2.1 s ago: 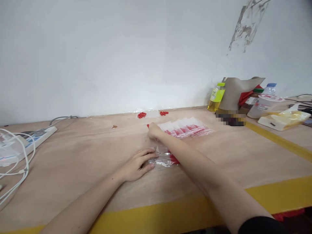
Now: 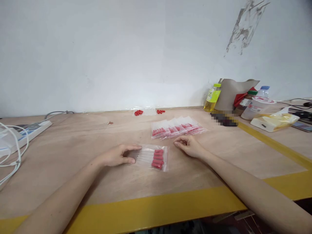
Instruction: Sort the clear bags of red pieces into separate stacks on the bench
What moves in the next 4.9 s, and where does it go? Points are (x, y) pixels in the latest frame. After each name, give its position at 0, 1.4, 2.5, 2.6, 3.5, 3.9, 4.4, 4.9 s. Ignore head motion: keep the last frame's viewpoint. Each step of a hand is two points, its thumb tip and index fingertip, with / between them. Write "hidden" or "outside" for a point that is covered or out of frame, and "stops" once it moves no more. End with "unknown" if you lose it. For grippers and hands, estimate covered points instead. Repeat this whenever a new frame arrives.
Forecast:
clear zip bag of red-capped droppers: (152, 157) (144, 137) (143, 135) (143, 135) (140, 134) stops
left hand: (136, 159)/(142, 147) (139, 146)/(143, 140) (136, 143)/(137, 143) (138, 142)/(140, 141) (135, 143)/(139, 141) (133, 140)/(133, 141) (131, 140)/(134, 139) (134, 142)/(138, 141)
right hand: (176, 143)/(175, 145) (154, 141)/(154, 142) (154, 138)/(153, 140) (153, 138)/(154, 140) (151, 140)/(149, 142) stops

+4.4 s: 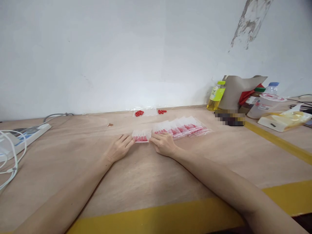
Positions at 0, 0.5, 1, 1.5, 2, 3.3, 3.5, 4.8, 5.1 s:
clear zip bag of red-capped droppers: (141, 136) (141, 138) (139, 138) (126, 136) (120, 137) stops
clear zip bag of red-capped droppers: (160, 128) (160, 128) (160, 128) (160, 128) (160, 132) (149, 136) (149, 137) (151, 138) (146, 135)
left hand: (131, 143)/(135, 142) (135, 145)/(139, 144) (128, 145)/(133, 145) (116, 143)/(120, 144) (114, 145)/(119, 143) (153, 146)/(156, 144) (152, 146)/(155, 146) (146, 148)/(145, 143) (139, 140)/(146, 136)
right hand: (153, 141)/(152, 142) (152, 141)/(151, 143) (153, 141)/(151, 143) (165, 140)/(163, 133) (171, 135)/(167, 137) (158, 143)/(159, 145) (157, 144)/(157, 145) (162, 139)/(162, 141) (163, 142)/(161, 138)

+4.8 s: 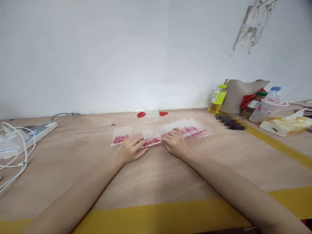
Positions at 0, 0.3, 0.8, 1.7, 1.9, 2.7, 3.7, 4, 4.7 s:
clear zip bag of red-capped droppers: (152, 138) (147, 135) (129, 134) (121, 135) stops
clear zip bag of red-capped droppers: hidden (166, 130) (167, 133) (158, 137) (159, 136) (158, 136) (158, 136) (157, 136) (151, 137)
left hand: (147, 148)/(146, 143) (140, 140)/(147, 137) (128, 140)/(130, 134) (153, 149)/(156, 146) (151, 146)/(154, 145) (149, 145)/(151, 145) (153, 146)/(156, 144) (148, 144)/(148, 145) (145, 141)/(153, 136)
right hand: (162, 140)/(162, 142) (163, 143)/(161, 138) (171, 141)/(168, 136) (168, 142)/(167, 144) (168, 143)/(166, 144) (169, 141)/(169, 145) (157, 142)/(159, 144) (165, 140)/(166, 142) (172, 142)/(172, 136)

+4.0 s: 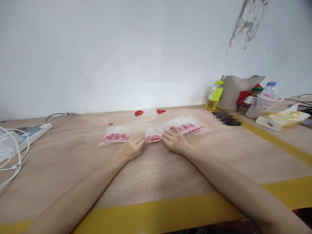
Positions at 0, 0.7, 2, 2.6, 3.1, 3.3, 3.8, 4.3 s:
clear zip bag of red-capped droppers: (154, 135) (148, 135) (121, 133) stops
clear zip bag of red-capped droppers: (170, 126) (171, 129) (160, 132) (159, 133) (157, 134) stops
left hand: (146, 143)/(146, 143) (142, 140)/(150, 134) (155, 145)/(158, 137) (150, 142)/(155, 140) (154, 142)/(154, 143) (153, 142)/(155, 141) (154, 142)/(157, 141) (152, 142)/(153, 143)
right hand: (163, 138)/(164, 140) (170, 139)/(170, 134) (169, 137)/(168, 138) (168, 138)/(166, 139) (159, 141)/(157, 141) (158, 139)/(158, 140) (158, 140)/(158, 141) (168, 136)/(167, 138)

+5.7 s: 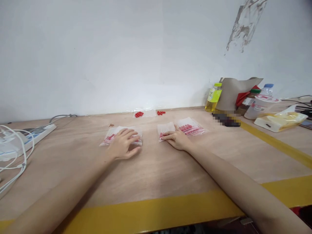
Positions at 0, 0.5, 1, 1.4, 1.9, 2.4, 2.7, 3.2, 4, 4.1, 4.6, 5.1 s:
clear zip bag of red-capped droppers: (166, 131) (161, 133) (160, 133) (161, 133) (159, 133) (158, 132) (158, 133) (160, 132) (147, 127) (141, 129) (137, 133) (137, 133)
clear zip bag of red-capped droppers: (184, 125) (184, 125) (184, 125) (184, 125) (184, 125) (184, 125) (184, 125) (184, 125) (185, 126) (185, 126) (169, 130) (163, 131)
left hand: (140, 147)/(142, 138) (157, 142)/(160, 141) (155, 141)/(158, 141) (155, 142)/(157, 142) (155, 141)/(156, 142) (154, 140)/(155, 141) (154, 141)/(156, 141) (153, 141)/(155, 142) (142, 134)/(146, 130) (137, 136)/(141, 133) (154, 145)/(157, 137) (158, 141)/(161, 138)
right hand: (167, 139)/(160, 139) (174, 137)/(170, 137) (172, 137)/(170, 137) (169, 138)/(168, 139) (158, 140)/(160, 142) (158, 138)/(158, 139) (161, 138)/(161, 139) (173, 134)/(173, 136) (185, 134)/(183, 127) (187, 133)/(183, 127) (171, 137)/(164, 134) (174, 136)/(173, 138)

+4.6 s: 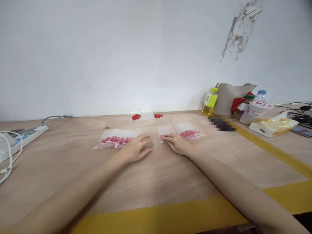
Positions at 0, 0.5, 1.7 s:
clear zip bag of red-capped droppers: (166, 134) (159, 135) (159, 136)
left hand: (150, 149)/(154, 141) (155, 145)/(158, 141) (153, 145)/(154, 145)
right hand: (168, 141)/(161, 138) (171, 140)/(170, 141) (158, 143)/(157, 145)

